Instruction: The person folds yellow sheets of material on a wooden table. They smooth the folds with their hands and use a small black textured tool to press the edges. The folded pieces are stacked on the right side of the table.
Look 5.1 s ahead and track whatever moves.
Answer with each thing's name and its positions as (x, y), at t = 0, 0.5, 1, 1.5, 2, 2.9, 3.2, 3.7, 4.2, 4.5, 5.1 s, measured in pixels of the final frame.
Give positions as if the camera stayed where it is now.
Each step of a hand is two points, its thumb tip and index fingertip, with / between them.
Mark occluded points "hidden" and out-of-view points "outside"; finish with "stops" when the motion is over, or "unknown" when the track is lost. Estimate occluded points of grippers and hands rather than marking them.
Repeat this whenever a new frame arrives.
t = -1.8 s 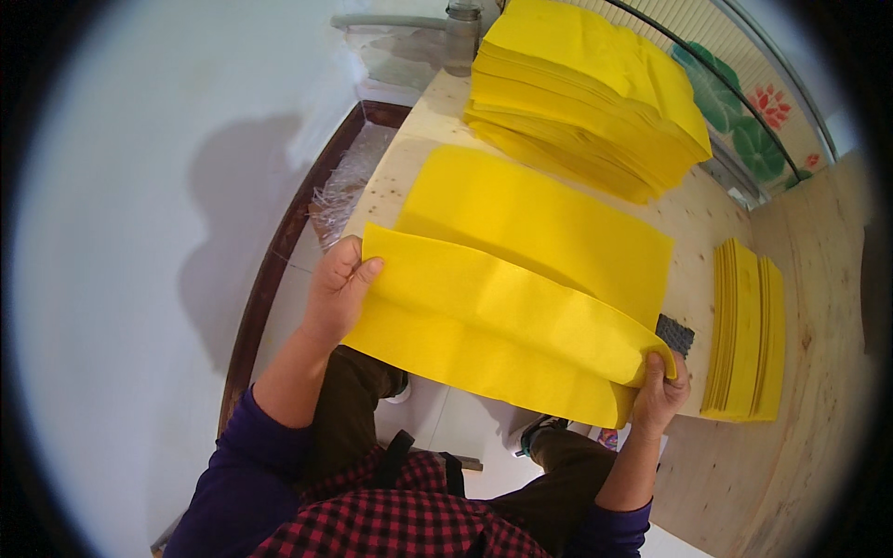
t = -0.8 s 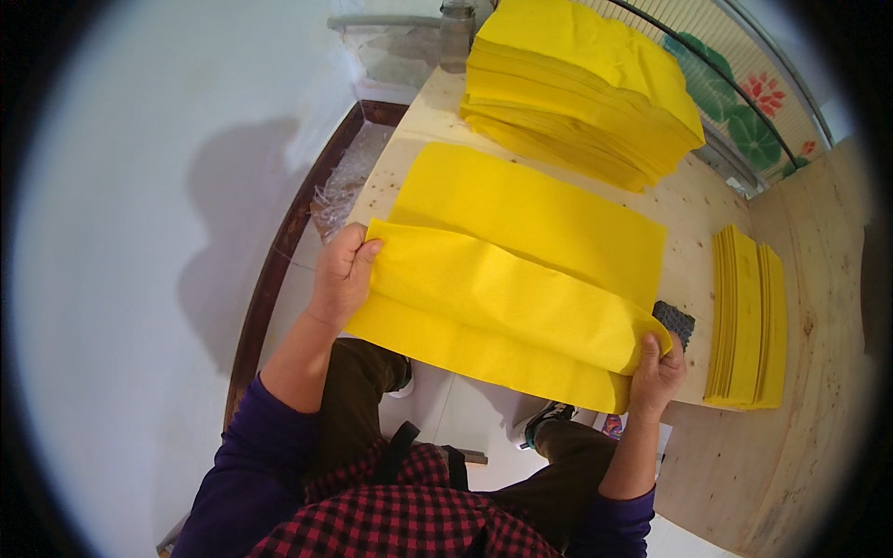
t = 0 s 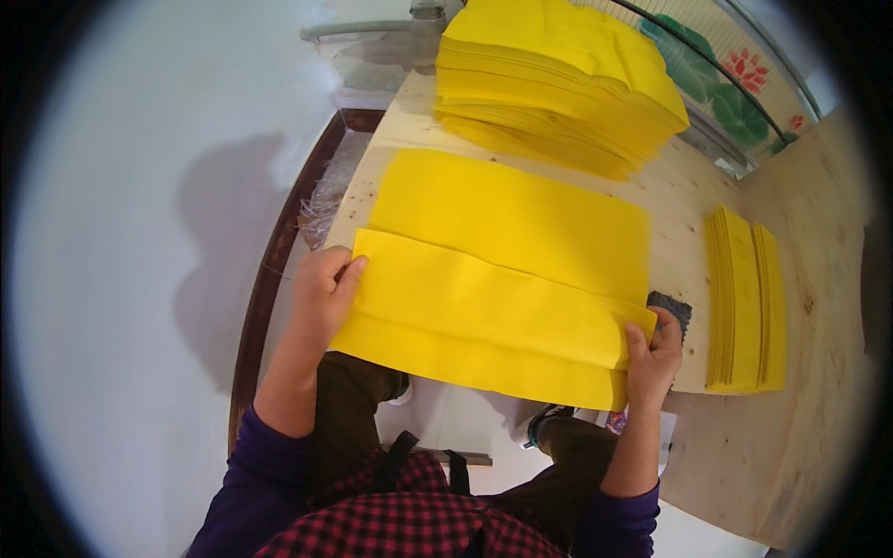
folded bunch of yellow sheets: (494, 299) (499, 305) (500, 304) (515, 312) (502, 302) (513, 305) (504, 293) (494, 299) (506, 294) (505, 291) (507, 298)
left hand: (361, 260)/(344, 274) (362, 269)/(348, 273) (367, 270)/(352, 275) (375, 263)/(361, 269) (379, 263)/(368, 265) (495, 306)/(480, 251) unknown
right hand: (629, 324)/(648, 311) (625, 323)/(648, 309) (627, 321)/(649, 313) (410, 343)/(446, 264) (523, 312)/(573, 270) unknown

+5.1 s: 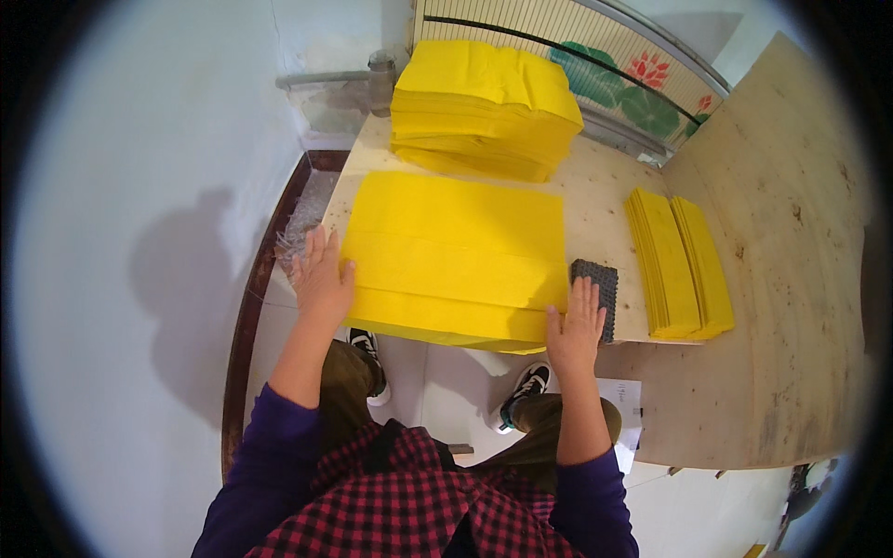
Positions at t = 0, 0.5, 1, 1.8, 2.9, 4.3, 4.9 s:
folded bunch of yellow sheets: (453, 271) (451, 271) (450, 266) (455, 252) (453, 236) (443, 266) (452, 266)
left hand: (346, 262)/(334, 234) (345, 290)/(361, 290) (330, 269)/(343, 267) (353, 206)/(360, 205) (363, 207)/(366, 199) (356, 254)/(357, 243) (352, 252)/(353, 242)
right hand: (552, 307)/(581, 280) (580, 313)/(557, 314) (571, 298)/(567, 307) (566, 255)/(569, 272) (568, 231)/(569, 229) (569, 272)/(571, 271) (564, 283)/(564, 276)

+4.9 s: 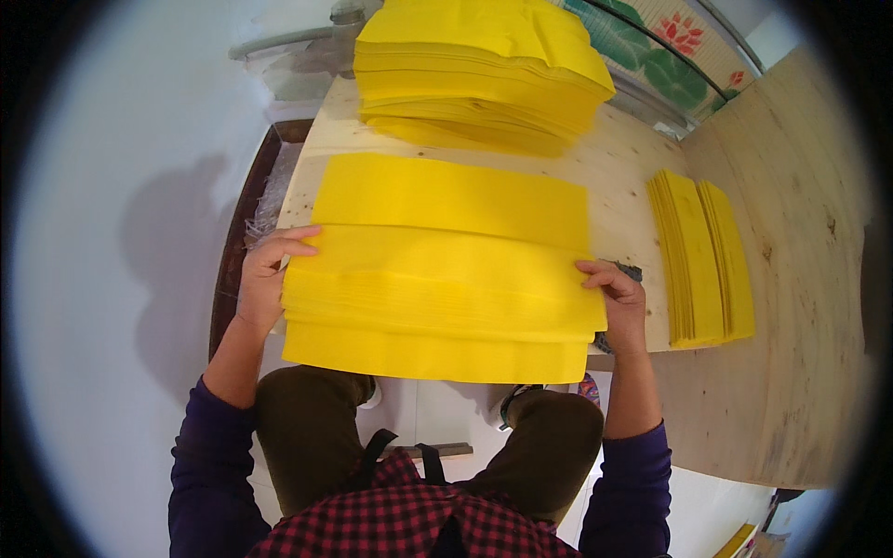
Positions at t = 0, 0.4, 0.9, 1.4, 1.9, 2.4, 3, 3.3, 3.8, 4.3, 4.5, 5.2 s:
folded bunch of yellow sheets: (444, 282) (439, 282) (438, 282) (435, 280) (423, 279) (421, 270) (418, 264) (439, 271) (442, 274) (437, 278) (445, 279) (456, 269)
left hand: (314, 265)/(314, 253) (311, 263)/(309, 248) (309, 259)/(308, 246) (309, 255)/(310, 244) (309, 251)/(314, 247) (298, 243)/(308, 240) (507, 234)/(484, 200) (434, 238)/(406, 196) (391, 230)/(355, 190) unknown
right hand: (582, 291)/(585, 285) (581, 296)/(581, 288) (628, 278)/(610, 251) (633, 281)/(602, 244) (510, 293)/(538, 222) (468, 296)/(499, 238) (478, 280)/(495, 233) (485, 276)/(507, 232) (485, 258)/(527, 220) (472, 256)/(515, 218) (520, 264)/(565, 232) unknown

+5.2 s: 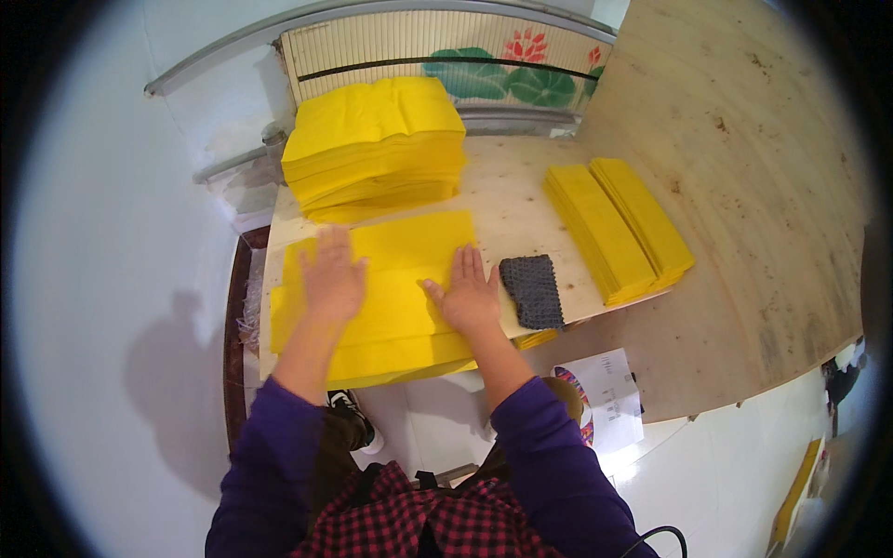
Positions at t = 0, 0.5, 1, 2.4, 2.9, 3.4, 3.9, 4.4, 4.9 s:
folded bunch of yellow sheets: (391, 303) (386, 307) (373, 311) (378, 309) (388, 308) (445, 346) (495, 389) (576, 285) (603, 232)
left hand: (360, 265)/(340, 234) (342, 283)/(321, 259) (336, 285)/(316, 261) (287, 304)/(267, 286) (303, 369)/(302, 350) (402, 381)/(429, 371) (460, 376)/(466, 357) (556, 246)/(552, 234) (582, 188)/(580, 190)

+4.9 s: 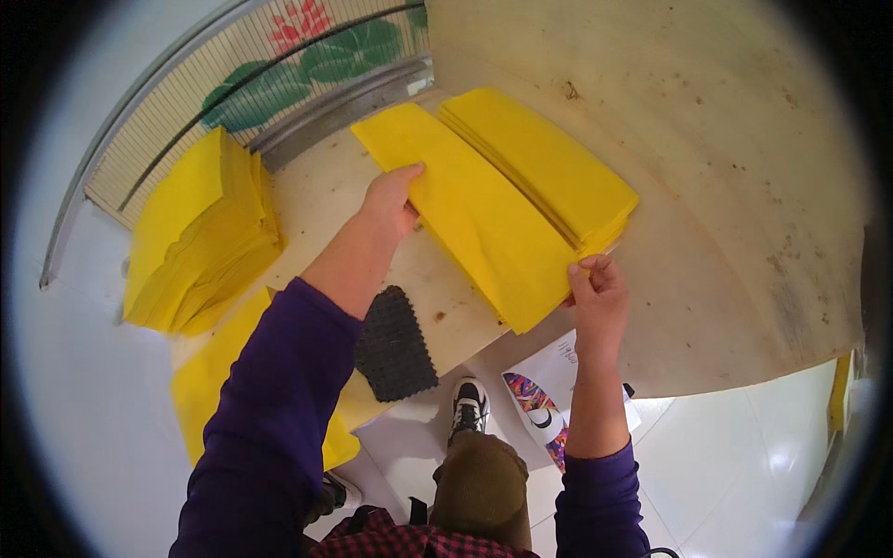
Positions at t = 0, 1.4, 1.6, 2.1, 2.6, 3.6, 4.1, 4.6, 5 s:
pile of flat yellow sheets: (230, 370) (230, 370) (230, 370) (230, 370) (230, 370) (230, 370) (230, 370) (230, 370) (254, 402)
left hand: (419, 162)/(425, 162) (407, 206)/(403, 210) (426, 226)/(430, 231) (452, 229)/(438, 226) (407, 276)/(408, 261) (196, 530)/(192, 505) (194, 521)/(194, 500) (188, 504)/(192, 491) (201, 466)/(201, 462)
right hand: (573, 266)/(579, 264) (581, 294)/(606, 269) (574, 284)/(594, 267) unknown

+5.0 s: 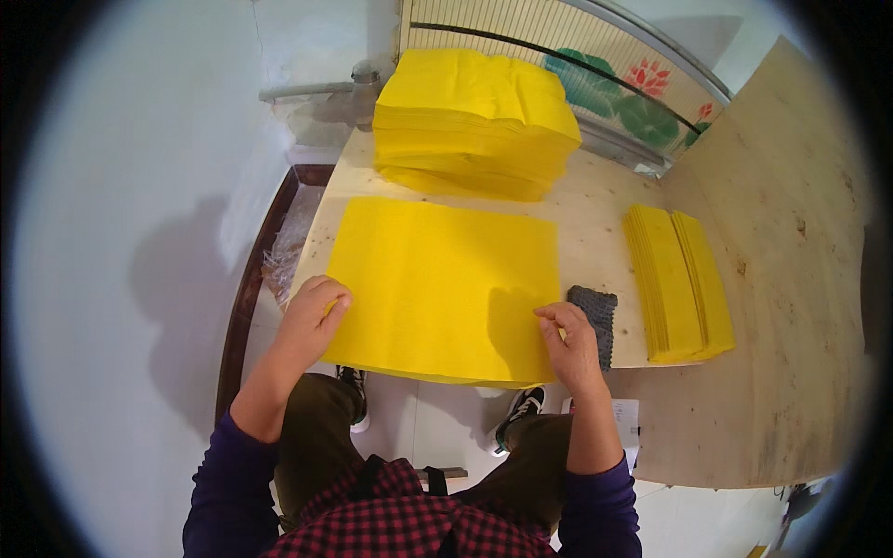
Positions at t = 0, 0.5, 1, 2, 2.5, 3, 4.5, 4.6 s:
left hand: (344, 301)/(344, 297) (357, 255)/(357, 248) (359, 255)/(358, 246) (363, 258)/(369, 239) (350, 272)/(354, 260) (354, 255)/(356, 248) (346, 288)/(350, 278) (344, 293)/(348, 283)
right hand: (545, 323)/(542, 314) (544, 290)/(544, 279) (541, 294)/(542, 281) (551, 253)/(561, 235) (551, 292)/(552, 277) (552, 286)/(554, 271) (547, 299)/(548, 281) (546, 307)/(547, 289)

